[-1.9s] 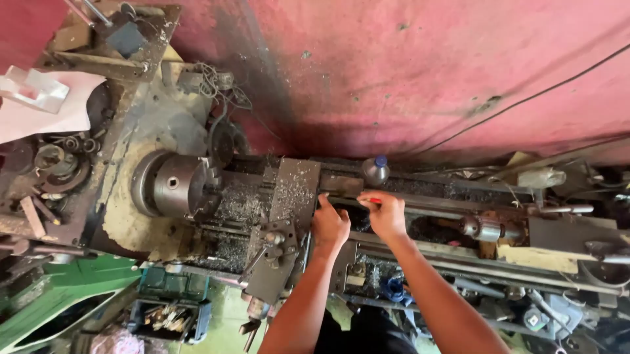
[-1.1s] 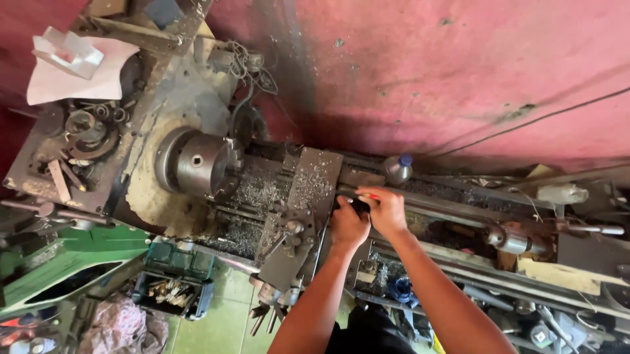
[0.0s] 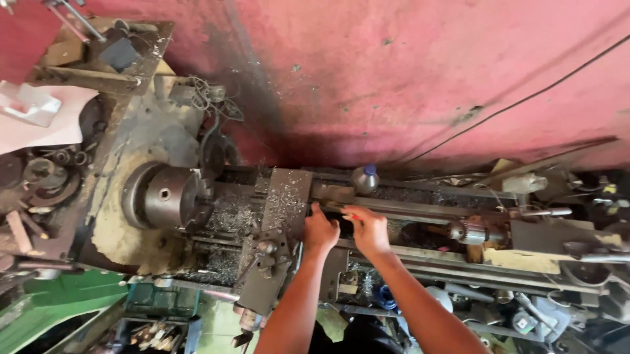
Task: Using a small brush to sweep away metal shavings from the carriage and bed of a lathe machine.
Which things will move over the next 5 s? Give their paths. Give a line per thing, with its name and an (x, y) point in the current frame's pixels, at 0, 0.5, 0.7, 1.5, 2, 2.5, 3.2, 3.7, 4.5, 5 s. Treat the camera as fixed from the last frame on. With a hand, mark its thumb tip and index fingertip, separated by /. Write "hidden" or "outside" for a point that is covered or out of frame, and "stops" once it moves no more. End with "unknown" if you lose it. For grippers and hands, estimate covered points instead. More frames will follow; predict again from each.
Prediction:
small red-handled brush: (345, 212) (351, 214) (362, 215) (365, 217) (356, 212) (356, 215) (359, 211) (348, 212) (346, 212) (348, 205)
left hand: (333, 221)/(318, 208) (339, 222)/(321, 211) (340, 221)/(326, 211) (338, 224)/(327, 211) (341, 221)/(338, 220) (333, 215)/(321, 206) (331, 215)/(328, 211) (332, 211)/(333, 217) (330, 220)/(330, 217) (330, 223)/(319, 211)
right hand: (347, 214)/(342, 213) (355, 219)/(345, 218) (358, 216)/(355, 218) (363, 220)/(364, 220) (353, 217)/(350, 216) (348, 216)/(348, 216) (362, 215)/(357, 214) (344, 210)/(342, 208) (340, 213)/(338, 212) (345, 206)/(346, 208)

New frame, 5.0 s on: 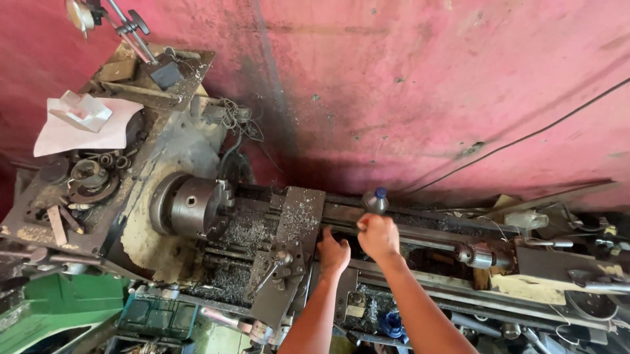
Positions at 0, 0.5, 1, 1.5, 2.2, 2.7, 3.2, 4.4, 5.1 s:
small red-handled brush: (361, 225) (364, 211) (347, 228) (342, 236) (367, 238) (387, 234) (399, 228) (406, 227) hidden
left hand: (343, 242)/(332, 229) (345, 245)/(340, 238) (349, 248)/(344, 244) (352, 248)/(345, 242) (346, 242)/(344, 239) (352, 245)/(342, 230) (365, 252)/(364, 246) (390, 260)/(380, 241) (415, 260)/(414, 241)
right hand: (359, 226)/(359, 228) (361, 206)/(361, 209) (338, 224)/(339, 223) (343, 234)/(333, 228) (365, 238)/(363, 233) (382, 236)/(381, 232) (394, 222)/(397, 227) (404, 229)/(400, 229) (443, 229)/(445, 231)

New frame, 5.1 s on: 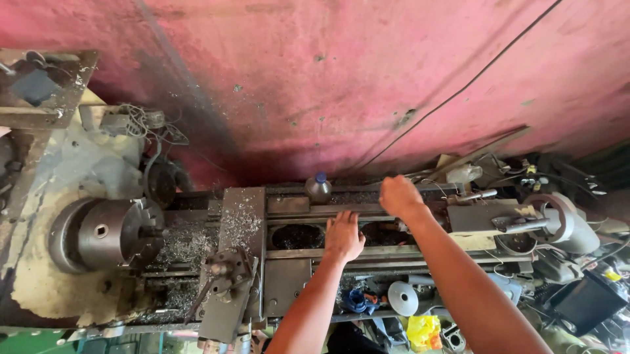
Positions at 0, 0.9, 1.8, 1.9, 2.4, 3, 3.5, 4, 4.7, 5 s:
small red-handled brush: hidden (382, 198) (366, 200) (383, 187) hidden hidden (353, 200) (369, 191) (347, 203) (339, 210)
left hand: (361, 236)/(357, 217) (346, 224)/(348, 207) (347, 230)/(343, 212) (343, 230)/(339, 212) (336, 232)/(335, 221) (330, 238)/(327, 222) (318, 240)/(310, 222) (315, 246)/(310, 228) (313, 252)/(308, 236) (312, 256)/(308, 241)
right hand: (383, 200)/(385, 201) (379, 193)/(381, 196) (367, 197)/(369, 198) (380, 186)/(383, 187) (400, 191)/(403, 191) (378, 190)/(378, 193) (350, 200)/(350, 203) (372, 188)/(375, 194) (344, 199)/(346, 206) (341, 206)/(343, 211)

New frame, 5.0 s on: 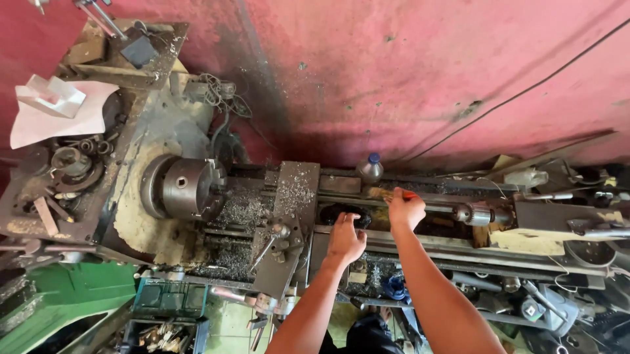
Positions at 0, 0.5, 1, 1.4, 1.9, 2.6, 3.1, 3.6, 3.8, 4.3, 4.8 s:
small red-handled brush: (392, 195) (384, 200) (345, 198) (353, 199) (382, 202) (390, 204) (407, 188) (409, 197) (411, 197) (403, 244) (393, 241)
small metal workpiece: hidden hidden hidden hidden (341, 257) (333, 292) (325, 308) (335, 306) (337, 308) hidden hidden
left hand: (362, 235)/(359, 219) (365, 244)/(363, 230) (363, 248)/(358, 234) (362, 243)/(359, 230) (354, 257)/(354, 251) (346, 302)/(347, 281) (338, 317)/(339, 298) (344, 318)/(347, 304) (348, 317)/(352, 303) (355, 276)/(344, 249) (367, 292)/(368, 271)
right hand: (394, 190)/(395, 196) (382, 198)/(382, 201) (336, 198)/(335, 196) (351, 198)/(348, 197) (379, 200)/(378, 198) (390, 202)/(386, 202) (405, 179)/(403, 185) (406, 189)/(405, 191) (409, 194)/(408, 192) (404, 240)/(403, 240) (400, 238)/(397, 240)

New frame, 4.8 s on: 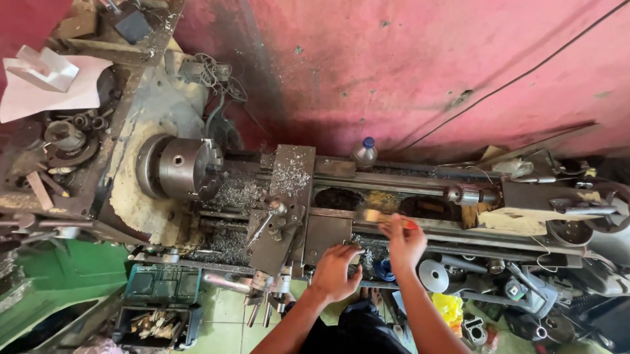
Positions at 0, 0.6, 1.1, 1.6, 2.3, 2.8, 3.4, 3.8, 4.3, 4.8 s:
small red-handled brush: (388, 219) (349, 227) (344, 225) (350, 206) (330, 233) (331, 225) (323, 223) (323, 242) (341, 233) (343, 248)
left hand: (362, 267)/(363, 247) (357, 286)/(362, 270) (355, 300)/(361, 279) (341, 288)/(346, 272) (336, 287)/(340, 275) (331, 288)/(335, 276) (331, 289)/(335, 277) (329, 296)/(331, 294) (329, 299)/(331, 294) (328, 289)/(329, 283)
right hand: (394, 216)/(391, 218) (352, 223)/(350, 226) (345, 218)/(346, 220) (348, 203)/(349, 203) (331, 226)/(332, 228) (329, 217)/(333, 217) (318, 216)/(325, 216) (321, 234)/(324, 234) (340, 227)/(341, 231) (340, 243)/(342, 244)

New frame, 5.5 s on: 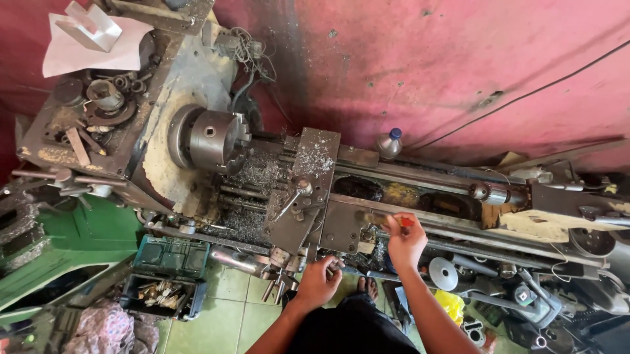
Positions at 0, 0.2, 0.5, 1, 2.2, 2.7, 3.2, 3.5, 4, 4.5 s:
small red-handled brush: (388, 221) (375, 234) (377, 230) (376, 225) (370, 227) (377, 224) (392, 214) (412, 220) (386, 223) (385, 231)
small metal workpiece: (333, 268) (335, 268) (333, 268) (334, 268) (337, 269) (339, 269) (342, 266) (351, 270) (366, 278) (343, 276)
left hand: (338, 272)/(344, 267) (341, 272)/(343, 270) (339, 274)/(343, 268) (340, 273)/(344, 269) (343, 274)/(348, 269) (345, 273)/(350, 268) (351, 267)/(344, 236) (377, 279)/(383, 259) (375, 286)/(372, 285) (356, 280)/(353, 279)
right hand: (388, 220)/(392, 217) (371, 232)/(374, 230) (376, 223)/(378, 227) (373, 218)/(380, 217) (363, 219)/(372, 222) (373, 216)/(375, 217) (384, 209)/(394, 206) (404, 212)/(415, 215) (387, 217)/(393, 217) (380, 228)/(385, 228)

